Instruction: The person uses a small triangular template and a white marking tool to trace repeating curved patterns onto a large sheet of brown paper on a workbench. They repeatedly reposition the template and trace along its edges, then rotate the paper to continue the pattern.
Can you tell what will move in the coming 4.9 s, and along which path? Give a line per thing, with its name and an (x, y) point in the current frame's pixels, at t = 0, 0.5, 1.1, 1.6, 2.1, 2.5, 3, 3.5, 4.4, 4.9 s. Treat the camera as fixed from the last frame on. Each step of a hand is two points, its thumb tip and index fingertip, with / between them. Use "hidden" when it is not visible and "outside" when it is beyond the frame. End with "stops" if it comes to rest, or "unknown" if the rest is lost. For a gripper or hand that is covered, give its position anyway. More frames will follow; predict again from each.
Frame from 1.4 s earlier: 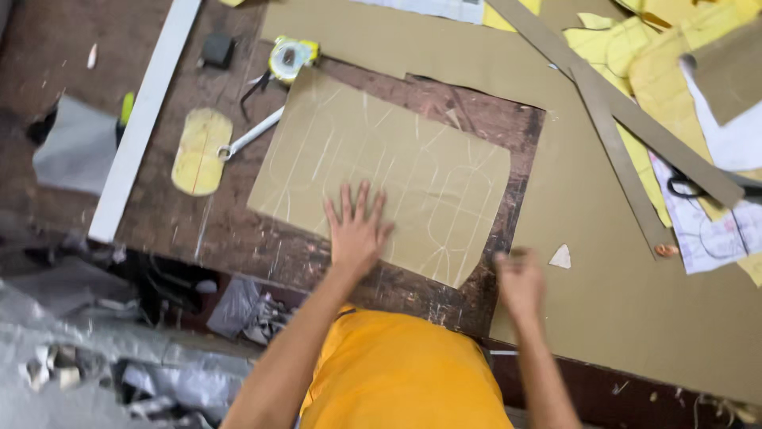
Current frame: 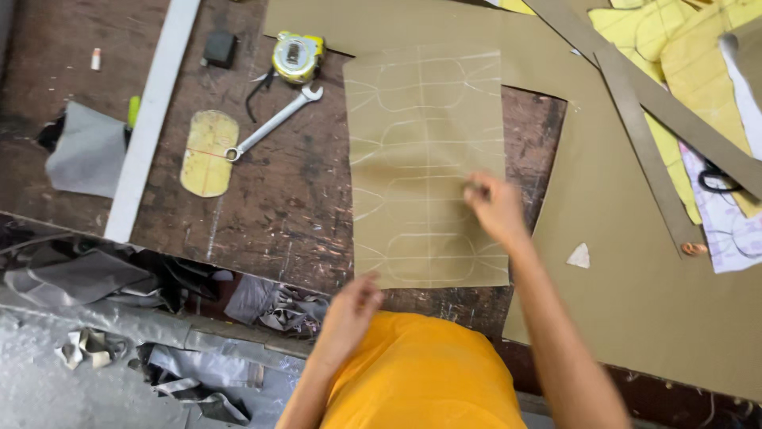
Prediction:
small white marking stick: hidden hidden (474, 330) (443, 279) (411, 248) (352, 223) (352, 218) (356, 217) (357, 227) (351, 226)
left hand: (377, 298)/(376, 278) (343, 126)/(334, 100) (386, 152)/(393, 106) (341, 223)/(344, 165) (341, 242)/(349, 183) (339, 247)/(354, 187) (338, 242)/(355, 183) (337, 242)/(354, 184) (338, 245)/(361, 191) (337, 250)/(366, 197)
right hand: (467, 193)/(468, 179) (493, 264)/(510, 261) (483, 314)/(492, 300) (454, 270)/(446, 283) (411, 252)/(411, 244) (353, 222)/(355, 217) (354, 219)/(356, 215) (357, 218)/(359, 215) (358, 232)/(362, 229) (350, 231)/(352, 228)

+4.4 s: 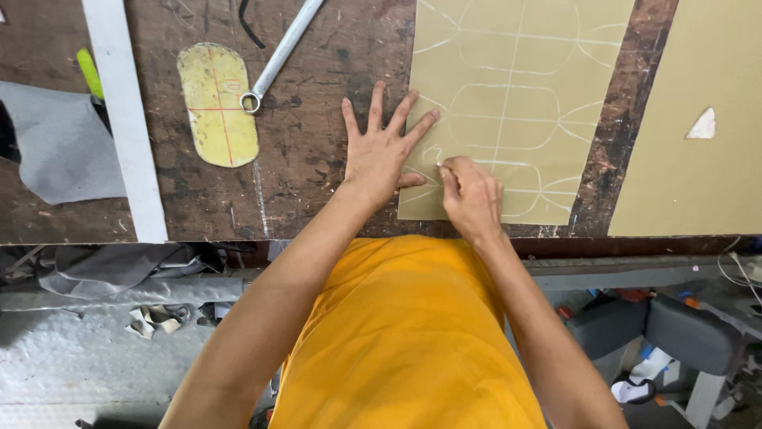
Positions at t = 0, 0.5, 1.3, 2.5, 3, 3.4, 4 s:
brown sheet with white traced patterns: (512, 64) (512, 64) (512, 64) (512, 64) (512, 80) (528, 85) outside
small white marking stick: (441, 164) (433, 164) (434, 159) (594, 244) hidden hidden hidden
left hand: (417, 189)/(436, 115) (416, 195)/(442, 121) (417, 195)/(442, 120) (336, 141)/(326, 112) (445, 110)/(399, 67) (515, 106)/(516, 84) outside
right hand: (445, 170)/(447, 165) (434, 171)/(435, 166) (438, 163)/(439, 158) (619, 202)/(601, 213) (606, 154)/(618, 138) (575, 110)/(585, 108) (749, 168)/outside

